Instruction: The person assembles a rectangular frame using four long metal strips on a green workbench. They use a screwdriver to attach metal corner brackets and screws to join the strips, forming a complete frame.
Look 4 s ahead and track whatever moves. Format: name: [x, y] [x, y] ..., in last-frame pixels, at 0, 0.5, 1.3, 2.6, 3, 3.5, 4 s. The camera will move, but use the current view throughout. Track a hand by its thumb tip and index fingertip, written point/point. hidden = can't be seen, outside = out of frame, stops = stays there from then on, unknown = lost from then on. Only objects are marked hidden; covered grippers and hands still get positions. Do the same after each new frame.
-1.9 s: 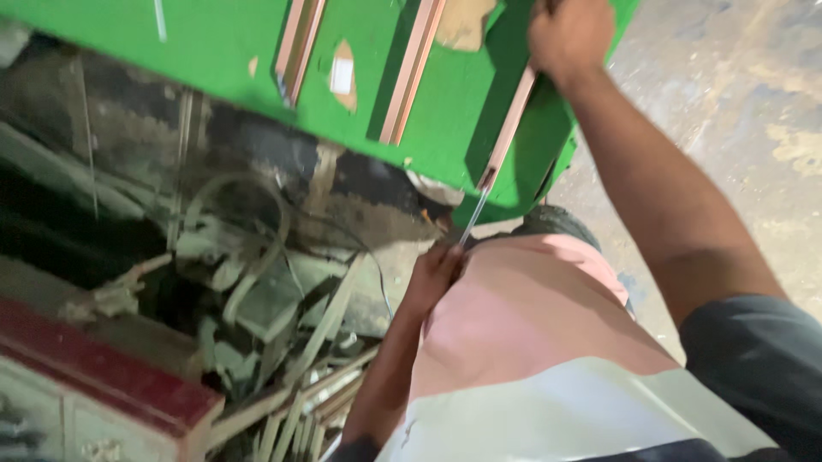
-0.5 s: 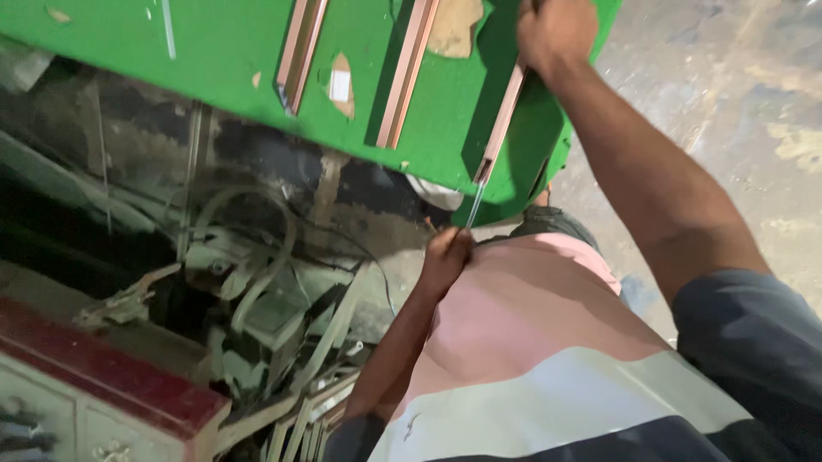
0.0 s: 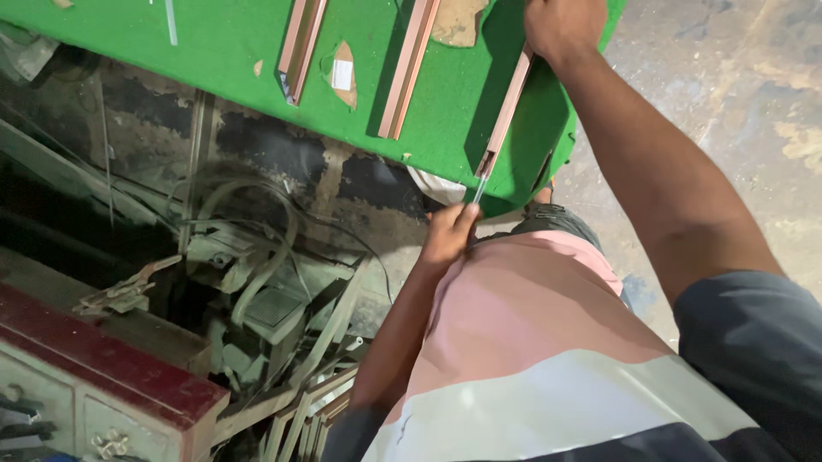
clear plastic strip: [477, 196] [477, 195] [465, 204] [467, 176] [463, 176] [467, 173] [474, 175]
small metal blade: hidden hidden outside outside outside [555, 82] [515, 162]
left hand: [472, 207]/[475, 223] [471, 208]/[473, 220] [458, 222]/[456, 240] [467, 180]/[469, 198] [461, 184]/[461, 200] [468, 179]/[471, 187] [475, 181]/[475, 192]

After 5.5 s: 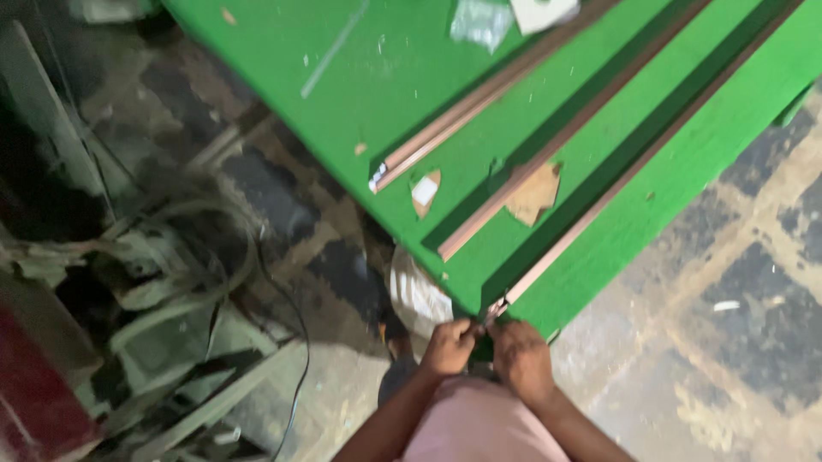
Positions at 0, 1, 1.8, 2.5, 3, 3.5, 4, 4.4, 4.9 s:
clear plastic strip: [480, 323] hidden outside outside outside outside outside outside outside
long copper-colored metal profile: [584, 122] [584, 122] [584, 122] [584, 122] [524, 180] [522, 184] [526, 182] [529, 176] [535, 171]
small metal blade: [493, 323] hidden [554, 344] [532, 277] [476, 223] stops
left hand: [475, 331]/[476, 331] [470, 293]/[469, 293] [489, 399]/[485, 392] [450, 354]/[448, 348] [419, 293]/[410, 296] [416, 299]/[409, 300] [420, 300]/[415, 301] stops
right hand: [500, 340]/[492, 324] [485, 312]/[480, 298] [553, 352]/[555, 343] [525, 290]/[523, 285] [466, 230]/[475, 209] stops

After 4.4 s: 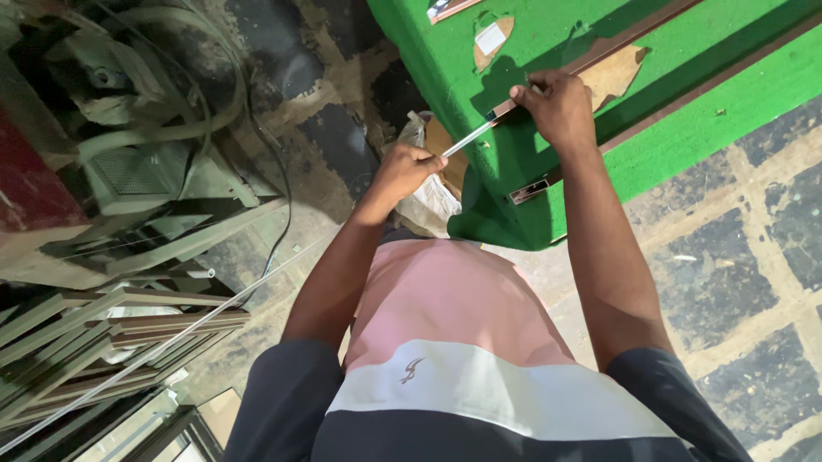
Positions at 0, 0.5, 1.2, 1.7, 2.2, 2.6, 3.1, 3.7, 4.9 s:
clear plastic strip: [250, 287] [254, 284] [263, 269] [269, 271] [234, 287] [278, 217] [380, 197] [414, 166] [405, 174]
long copper-colored metal profile: [604, 51] [614, 46] [642, 28] [652, 23] [594, 44] [552, 49] outside [641, 28] [560, 67]
small metal blade: [536, 89] [536, 87] [537, 87] [544, 84] hidden hidden hidden [527, 84] [509, 91]
left hand: [445, 161]/[438, 164] [448, 161]/[440, 164] [487, 133]/[471, 138] [414, 175]/[406, 184] [389, 183]/[385, 188] [437, 141]/[423, 149] [364, 194]/[367, 206] [413, 169]/[407, 182] [393, 183]/[388, 193]
right hand: [515, 91]/[535, 80] [515, 91]/[535, 79] [518, 89]/[534, 90] [521, 89]/[531, 91] [540, 62]/[551, 68] [541, 49]/[548, 56] [518, 85]/[523, 91] [504, 92]/[517, 88] [484, 110]/[494, 109]

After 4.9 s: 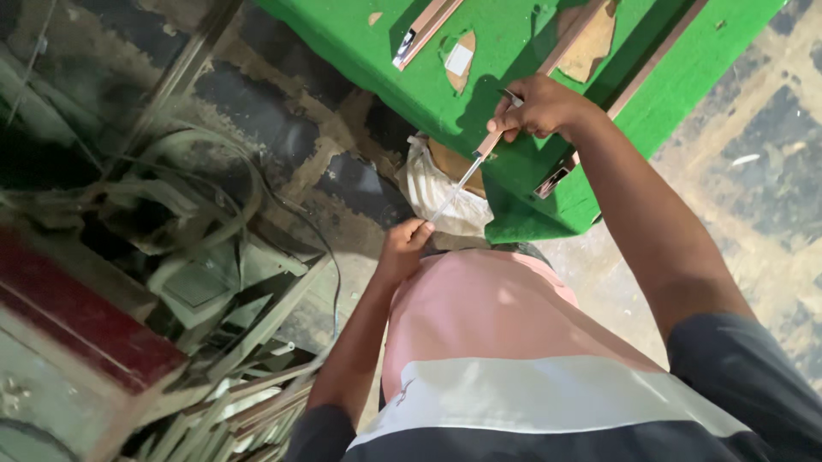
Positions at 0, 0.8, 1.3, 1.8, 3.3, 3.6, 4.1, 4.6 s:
clear plastic strip: [439, 210] [463, 183] [463, 184] [471, 167] [477, 165] [455, 193] [476, 156] [456, 192]
long copper-colored metal profile: [557, 56] [549, 58] [551, 58] [573, 29] [540, 80] [572, 31] outside [536, 80]
left hand: [432, 224]/[430, 233] [453, 197]/[449, 209] [456, 194]/[453, 202] [467, 175]/[466, 190] [470, 178]/[465, 190] [436, 222]/[432, 237] [475, 159]/[474, 175] [440, 219]/[441, 232]
right hand: [495, 126]/[503, 119] [501, 123]/[500, 118] [494, 125]/[502, 119] [494, 118]/[510, 92] [569, 18]/[568, 6] [559, 34]/[567, 9] [559, 33]/[563, 15] [558, 34]/[558, 19]

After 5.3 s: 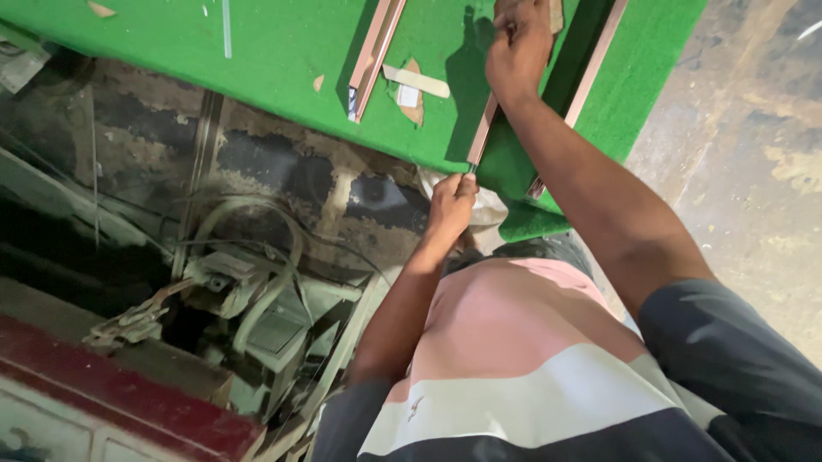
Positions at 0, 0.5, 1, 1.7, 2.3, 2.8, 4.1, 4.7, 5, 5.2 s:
clear plastic strip: [470, 172] [455, 196] [462, 165] [451, 183] [456, 161] [451, 164] [476, 162] [474, 143] [475, 149] [475, 150]
long copper-colored metal profile: [502, 74] outside outside outside outside outside outside stops
small metal blade: hidden hidden hidden hidden hidden hidden [413, 63] [465, 147] [467, 152] [466, 154]
left hand: [469, 181]/[473, 193] [447, 225]/[451, 240] [464, 173]/[467, 186] [448, 203]/[449, 218] [460, 168]/[463, 186] [453, 177]/[459, 192] [466, 177]/[465, 186] [462, 161]/[468, 162] [464, 164]/[465, 170] [462, 170]/[466, 170]
right hand: [508, 25]/[505, 13] [507, 26]/[504, 16] [504, 24]/[503, 15] [500, 27]/[500, 14] [497, 19]/[501, 12] [495, 22]/[494, 9] [418, 68]/[417, 58] [481, 155]/[473, 146] [485, 161]/[472, 156] [482, 163]/[473, 164]

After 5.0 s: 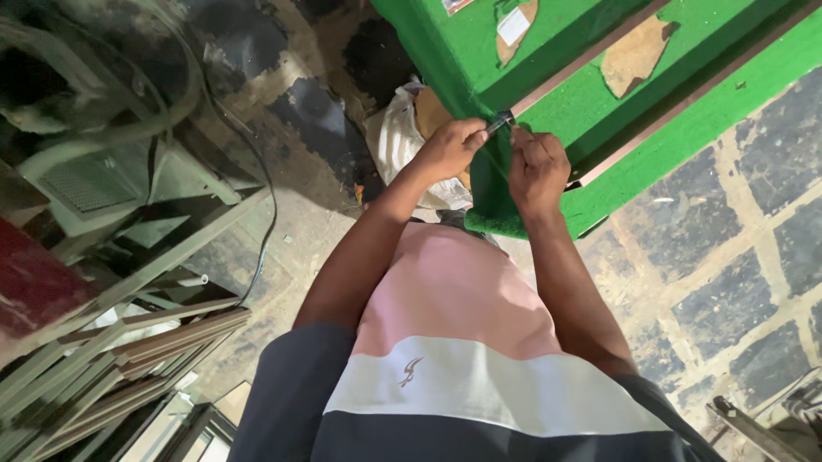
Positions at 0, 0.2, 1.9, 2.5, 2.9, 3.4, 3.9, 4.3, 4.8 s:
clear plastic strip: [492, 127] [491, 128] outside outside outside outside outside outside outside
small metal blade: [511, 123] [510, 124] [577, 199] [532, 158] [512, 158] [574, 123] [525, 120] [520, 101] [486, 25]
left hand: [486, 133]/[480, 139] [482, 137]/[481, 140] outside [389, 144]/[388, 140] [386, 85]/[386, 77] outside outside outside outside
right hand: [519, 142]/[516, 130] [516, 142]/[513, 137] [573, 215]/[582, 206] [532, 174]/[537, 165] [514, 171]/[519, 160] [566, 132]/[573, 129] [514, 127]/[522, 125] [510, 107]/[519, 106] [478, 37]/[488, 30]

